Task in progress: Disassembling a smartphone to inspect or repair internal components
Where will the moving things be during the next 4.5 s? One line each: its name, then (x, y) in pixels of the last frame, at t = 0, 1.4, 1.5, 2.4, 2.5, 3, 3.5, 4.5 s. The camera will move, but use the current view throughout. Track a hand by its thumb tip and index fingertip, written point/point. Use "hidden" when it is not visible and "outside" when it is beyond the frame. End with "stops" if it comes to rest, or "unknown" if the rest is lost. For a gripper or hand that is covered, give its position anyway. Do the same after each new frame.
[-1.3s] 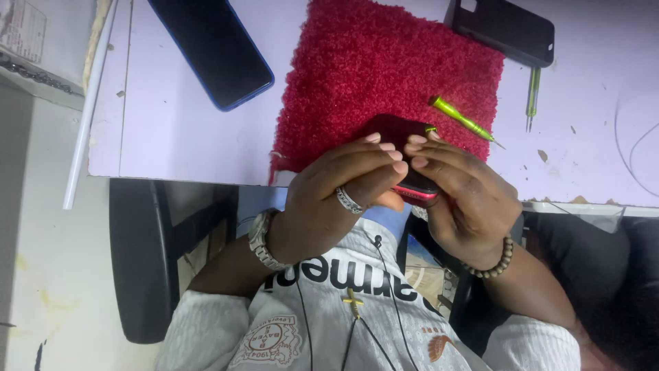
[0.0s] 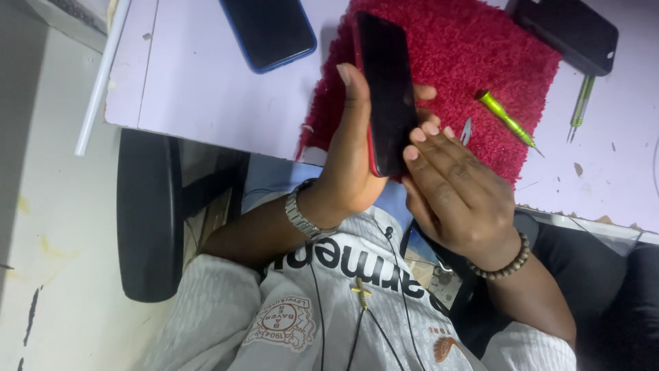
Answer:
red smartphone with black screen: (386, 95) (403, 107) (399, 107) (395, 103) (395, 101) (399, 105) (394, 98) (410, 91)
left hand: (339, 72)/(435, 98) (415, 180)/(412, 74) (410, 182)/(423, 99) (396, 194)/(421, 104) (393, 196)/(421, 98) (404, 192)/(421, 97) (412, 183)/(413, 105) (449, 190)/(391, 60)
right hand: (400, 178)/(409, 151) (441, 180)/(434, 158) (434, 184)/(431, 160) (410, 190)/(420, 166) (409, 191)/(419, 167) (412, 185)/(427, 164) (414, 185)/(418, 159) (415, 160)/(428, 67)

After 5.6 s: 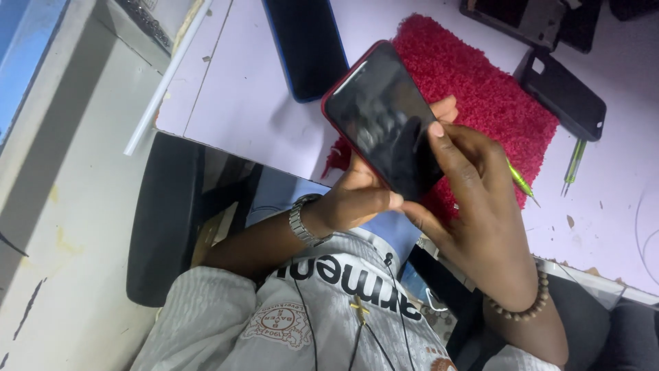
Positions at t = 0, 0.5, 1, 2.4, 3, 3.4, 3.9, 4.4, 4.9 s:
red smartphone with black screen: (386, 122) (379, 131) (380, 138) (380, 139) (377, 144) (372, 144) (377, 143) (399, 117) (432, 147)
left hand: (402, 200)/(402, 121) (296, 131)/(361, 52) (299, 144)/(363, 62) (300, 151)/(365, 64) (294, 160)/(359, 69) (288, 163)/(354, 72) (296, 109)/(381, 58) (436, 143)/(399, 94) (453, 192)/(421, 94)
right hand: (400, 202)/(438, 128) (389, 198)/(403, 147) (389, 207)/(399, 156) (391, 211)/(400, 166) (392, 215)/(399, 169) (391, 219)/(395, 171) (371, 216)/(446, 160) (394, 168)/(439, 158) (474, 198)/(488, 148)

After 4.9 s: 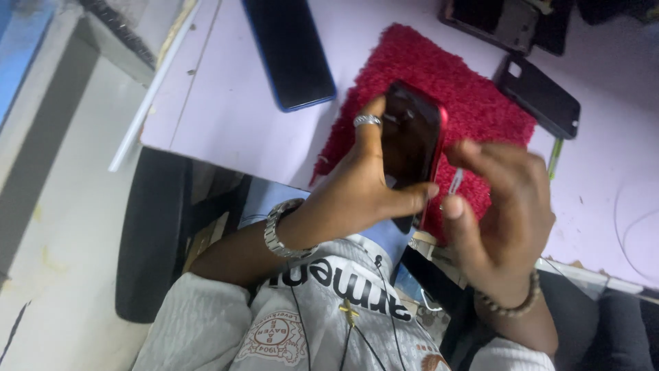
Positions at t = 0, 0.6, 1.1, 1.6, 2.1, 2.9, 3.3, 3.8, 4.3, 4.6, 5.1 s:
red smartphone with black screen: (414, 153) (461, 172) (464, 172) (415, 121) (401, 111) (421, 124) (402, 136) (399, 158) (400, 155) (397, 157) (401, 160)
left hand: (435, 195)/(401, 102) (461, 229)/(442, 131) (453, 228)/(439, 130) (443, 152)/(396, 73) (439, 138)/(394, 68) (350, 116)/(404, 40) (331, 129)/(385, 51) (344, 142)/(388, 88) (339, 140)/(378, 100) (338, 149)/(382, 99) (342, 152)/(386, 99)
right hand: (455, 201)/(466, 153) (487, 183)/(495, 139) (506, 174)/(507, 144) (446, 185)/(442, 135) (381, 194)/(458, 122) (405, 204)/(478, 132) (387, 215)/(456, 153) (380, 224)/(416, 180) (384, 224)/(423, 176) (384, 228)/(417, 183) (384, 226)/(417, 182)

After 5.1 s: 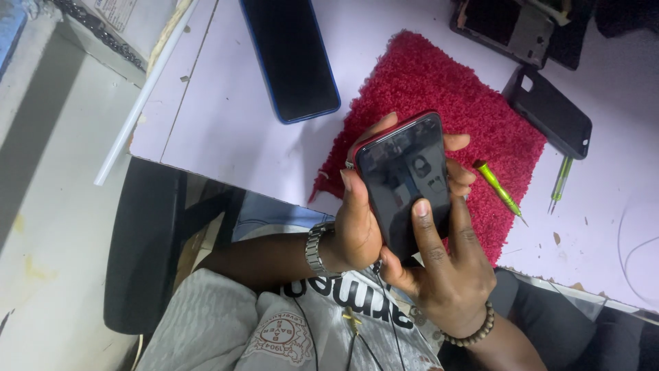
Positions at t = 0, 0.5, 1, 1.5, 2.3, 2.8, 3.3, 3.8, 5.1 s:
red smartphone with black screen: (406, 185) (406, 187) (405, 169) (419, 175) (422, 177) (414, 167) (399, 154) stops
left hand: (344, 179)/(394, 122) (379, 227)/(399, 128) (395, 157)/(421, 107) (412, 146)/(456, 137) (414, 146)/(458, 140) (399, 129)/(450, 123) (358, 112)/(433, 117) (360, 118)/(442, 126) (411, 146)/(447, 106)
right hand: (384, 250)/(421, 206) (377, 254)/(420, 211) (408, 263)/(435, 200) (445, 230)/(450, 224) (428, 231)/(425, 236) (420, 230)/(421, 232) (402, 226)/(404, 222) (402, 224)/(404, 221) (429, 223)/(454, 181)

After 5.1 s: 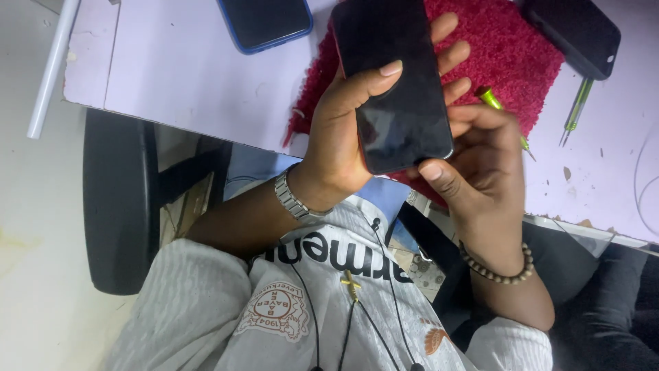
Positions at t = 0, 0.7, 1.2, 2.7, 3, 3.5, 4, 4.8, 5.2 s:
red smartphone with black screen: (392, 82) (426, 86) (390, 88) (396, 79) (394, 80) (390, 89) (385, 92) (387, 99) (387, 90)
left hand: (399, 71)/(444, 22) (324, 65)/(391, 19) (366, 115)/(363, 1) (322, 68)/(384, 35) (316, 66)/(379, 34) (315, 70)/(377, 36) (311, 74)/(365, 34) (312, 104)/(332, 40) (323, 85)/(366, 30)
right hand: (425, 167)/(453, 115) (483, 162)/(458, 139) (377, 187)/(443, 105) (482, 180)/(446, 140) (489, 185)/(458, 144) (490, 181)/(463, 127) (498, 164)/(455, 118) (491, 187)/(457, 129) (487, 179)/(454, 131)

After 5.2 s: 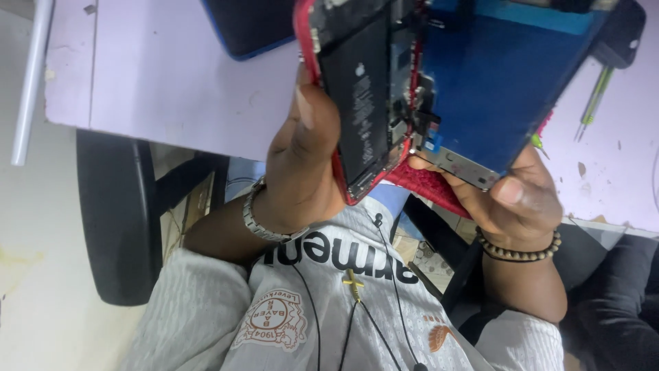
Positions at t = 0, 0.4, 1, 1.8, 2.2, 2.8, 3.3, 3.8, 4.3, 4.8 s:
red smartphone with black screen: (386, 93) (388, 78) (386, 77) (412, 94) (413, 97) (414, 135) (410, 142) (400, 149) (405, 155) (399, 147)
left hand: (314, 94)/(362, 24) (305, 81)/(366, 23) (316, 84)/(372, 19) (365, 124)/(376, 13) (341, 109)/(401, 29) (372, 221)/(405, 90) (363, 232)/(411, 128) (330, 232)/(405, 130) (430, 194)/(412, 143) (416, 175)/(404, 117)
right hand: (496, 187)/(460, 134) (472, 195)/(450, 131) (452, 204)/(433, 137) (473, 183)/(433, 129) (457, 194)/(441, 119) (405, 209)/(448, 129) (394, 203)/(438, 134) (389, 199)/(431, 135) (388, 204)/(437, 144) (389, 203)/(427, 137)

